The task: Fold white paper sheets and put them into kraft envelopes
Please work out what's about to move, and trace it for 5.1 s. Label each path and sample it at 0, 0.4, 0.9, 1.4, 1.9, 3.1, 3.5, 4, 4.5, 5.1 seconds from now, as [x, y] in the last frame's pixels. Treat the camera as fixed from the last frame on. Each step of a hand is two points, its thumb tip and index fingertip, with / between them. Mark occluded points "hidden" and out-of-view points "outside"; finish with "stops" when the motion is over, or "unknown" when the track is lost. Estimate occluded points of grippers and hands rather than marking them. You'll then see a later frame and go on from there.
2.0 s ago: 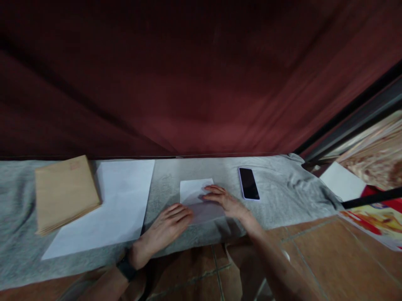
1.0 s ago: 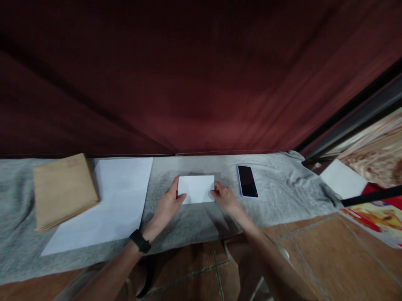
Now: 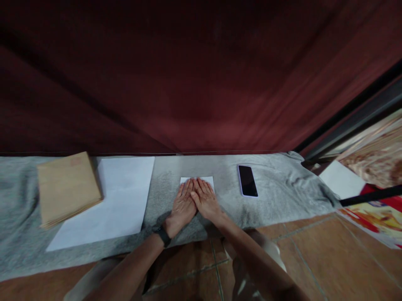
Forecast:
left hand: [193, 198]/[197, 184] [191, 195]/[191, 181] [185, 195]/[182, 182] [181, 192]/[182, 180] [183, 192]/[178, 178] [181, 189]/[184, 175] [179, 187]/[183, 173] [201, 197]/[197, 183] [193, 197]/[189, 183] [185, 196]/[183, 183]
right hand: [192, 194]/[193, 181] [197, 193]/[200, 181] [204, 193]/[211, 180] [195, 205]/[196, 189] [203, 204]/[194, 192] [215, 183]/[216, 178] [192, 197]/[191, 186] [196, 197]/[194, 184] [204, 190]/[205, 179] [211, 189]/[211, 180]

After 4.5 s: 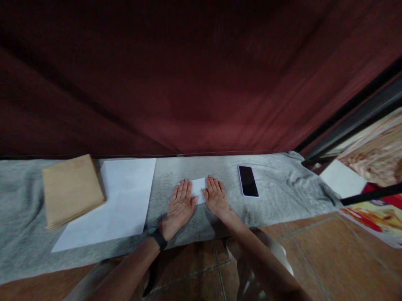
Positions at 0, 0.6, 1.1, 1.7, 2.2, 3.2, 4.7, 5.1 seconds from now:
folded white paper sheet: [197, 191] [197, 191] [198, 191] [199, 191] [197, 188] [197, 192] [198, 188] [203, 185]
left hand: [194, 198]/[190, 184] [187, 197]/[184, 184] [187, 192]/[185, 182] [201, 200]/[200, 187] [197, 203]/[199, 191] [183, 197]/[179, 186] [189, 190]/[188, 183] [195, 193]/[191, 190]
right hand: [205, 191]/[206, 179] [211, 190]/[212, 181] [212, 192]/[212, 187] [214, 192]/[212, 194] [194, 199]/[192, 186] [212, 191]/[212, 183] [211, 185]/[211, 181] [213, 182]/[213, 184]

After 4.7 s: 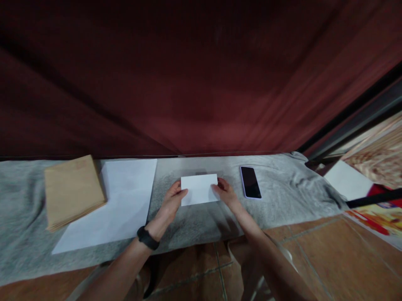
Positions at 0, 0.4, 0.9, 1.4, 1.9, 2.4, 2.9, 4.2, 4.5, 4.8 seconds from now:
left hand: [190, 191]/[189, 184] [196, 195]/[192, 191] [194, 198]/[191, 195] [190, 199]/[190, 195] [186, 202]/[188, 194] [200, 202]/[200, 189] [198, 203]/[196, 188] [197, 202]/[200, 198] [198, 194]/[200, 184] [198, 194]/[197, 181]
right hand: [213, 186]/[212, 182] [215, 183]/[215, 186] [221, 182]/[219, 179] [201, 197]/[202, 185] [210, 193]/[214, 182] [212, 193]/[214, 182] [202, 197]/[200, 186] [213, 200]/[206, 189] [204, 193]/[201, 183] [204, 194]/[203, 183]

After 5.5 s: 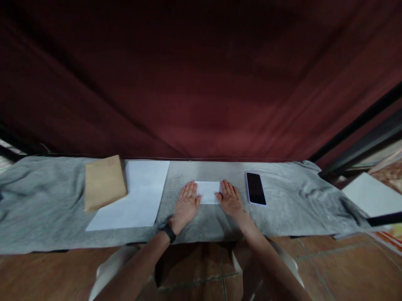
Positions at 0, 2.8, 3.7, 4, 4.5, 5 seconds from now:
folded white paper sheet: [209, 192] [202, 183] stops
brown kraft envelope: [105, 182] [123, 168] [181, 181] [185, 184] [190, 196] [193, 192]
left hand: [199, 197]/[195, 185] [134, 183]/[124, 193] [197, 196]/[197, 201] [200, 207]/[201, 188] [191, 217]/[196, 181] [192, 205]/[200, 181]
right hand: [218, 194]/[222, 184] [206, 194]/[204, 187] [202, 184]/[202, 184] [204, 186]/[202, 187] [207, 197]/[204, 195] [210, 192]/[209, 188]

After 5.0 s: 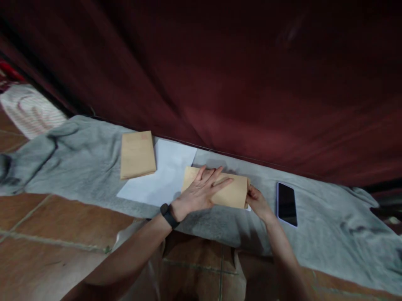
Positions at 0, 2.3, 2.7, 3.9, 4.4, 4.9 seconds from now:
brown kraft envelope: [216, 187] [217, 197] [219, 196] [220, 205] [223, 204] [220, 201]
left hand: [215, 202]/[231, 180] [211, 205]/[229, 186] [214, 208]/[228, 184] [215, 214]/[237, 197] [208, 209]/[227, 189] [210, 211]/[229, 192]
right hand: [238, 194]/[236, 188] [238, 212]/[232, 206] [241, 199]/[236, 197] unknown

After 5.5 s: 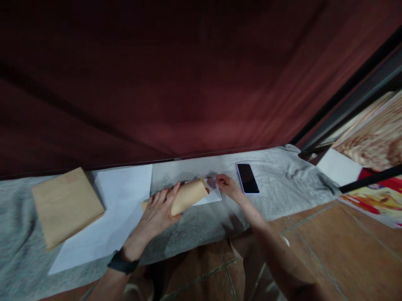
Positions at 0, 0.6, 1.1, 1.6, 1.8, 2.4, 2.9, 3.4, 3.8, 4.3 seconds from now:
folded white paper sheet: [211, 192] [211, 192] [211, 192] [211, 192] [211, 192] [209, 193] [222, 176] [226, 177] [228, 181] [226, 183]
brown kraft envelope: [180, 199] [179, 197] [182, 198] [181, 197] [180, 196] [174, 192] [175, 192] [175, 193] [177, 194] [179, 195]
left hand: [177, 211]/[179, 184] [178, 208]/[177, 182] [179, 211]/[181, 185] [180, 209]/[178, 183] [179, 209]/[176, 182] [174, 205]/[172, 179] [174, 205]/[172, 179] [175, 205]/[172, 179] [176, 206]/[175, 181] [180, 207]/[178, 180]
right hand: [214, 183]/[215, 181] [205, 192]/[205, 190] [206, 179]/[208, 185] [204, 182]/[207, 185] [208, 181]/[208, 185] [212, 191]/[219, 187] [227, 178]/[228, 179] [230, 174]/[230, 178] [229, 179]/[228, 184] [212, 181]/[214, 185]

